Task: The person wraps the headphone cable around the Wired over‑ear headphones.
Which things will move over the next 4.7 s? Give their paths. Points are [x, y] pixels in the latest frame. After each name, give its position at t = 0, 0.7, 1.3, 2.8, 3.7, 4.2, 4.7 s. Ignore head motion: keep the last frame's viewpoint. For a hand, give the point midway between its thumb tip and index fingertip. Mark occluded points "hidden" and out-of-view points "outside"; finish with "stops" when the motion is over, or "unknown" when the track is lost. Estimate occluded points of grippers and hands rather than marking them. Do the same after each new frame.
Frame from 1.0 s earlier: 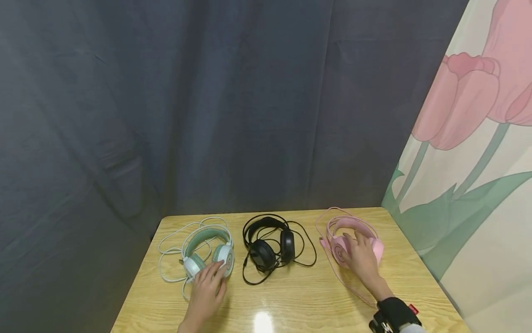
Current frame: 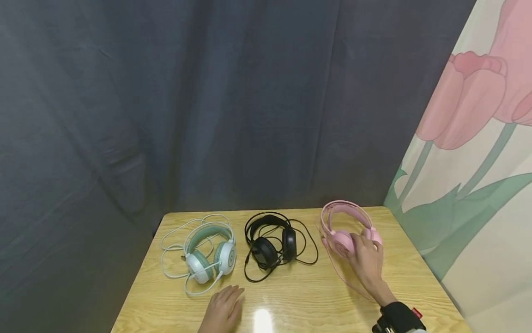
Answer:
pink over-ear headphones with cable: [352, 229] [297, 236] [273, 256] [264, 257] [257, 256] [259, 256] [259, 252]
left hand: [248, 295] [251, 250] [242, 235] [240, 241] [232, 242] stops
right hand: [354, 243] [322, 259] [308, 272] [310, 263] [320, 281] [313, 292] [307, 291]

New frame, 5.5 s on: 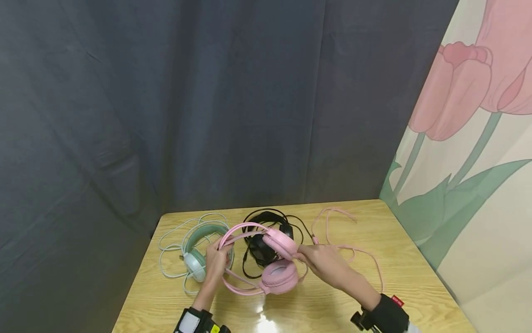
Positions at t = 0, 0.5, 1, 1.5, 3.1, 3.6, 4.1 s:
pink over-ear headphones with cable: [263, 258] [267, 262] [267, 264] [271, 268] [273, 242] [264, 231] hidden
left hand: [239, 240] [246, 244] [249, 246] [251, 249] [241, 235] [232, 226] unknown
right hand: [303, 261] [286, 259] [286, 252] [283, 246] unknown

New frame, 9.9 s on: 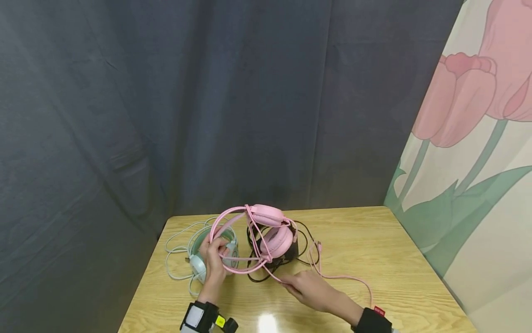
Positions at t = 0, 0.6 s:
pink over-ear headphones with cable: [256, 237] [256, 248]
right hand: [288, 286] [300, 269]

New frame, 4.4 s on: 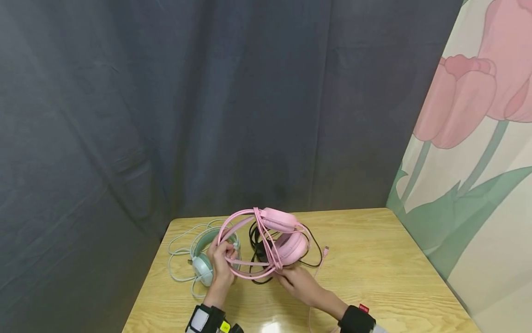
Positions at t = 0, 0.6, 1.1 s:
right hand: [279, 276] [294, 275] unknown

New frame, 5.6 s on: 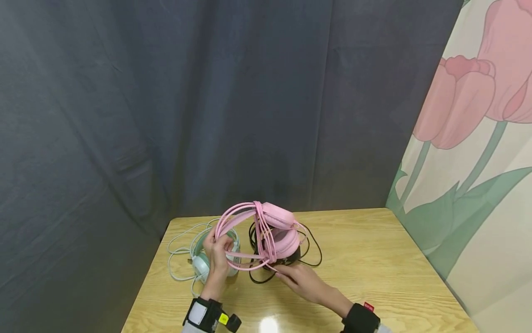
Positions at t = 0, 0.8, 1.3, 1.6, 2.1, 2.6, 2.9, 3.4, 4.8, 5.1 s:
pink over-ear headphones with cable: [262, 235] [258, 245] [269, 254] [273, 257] [280, 267] [283, 268] [282, 267] [279, 264] [310, 243] [331, 234]
left hand: [236, 234] [237, 244] [247, 246] [250, 245] [256, 251] [258, 250] [257, 250] [254, 250] [253, 250] [257, 269]
right hand: [279, 274] [303, 268] [305, 256] [305, 249] [300, 244] [300, 242] [298, 244] [295, 253] [335, 232] [356, 229]

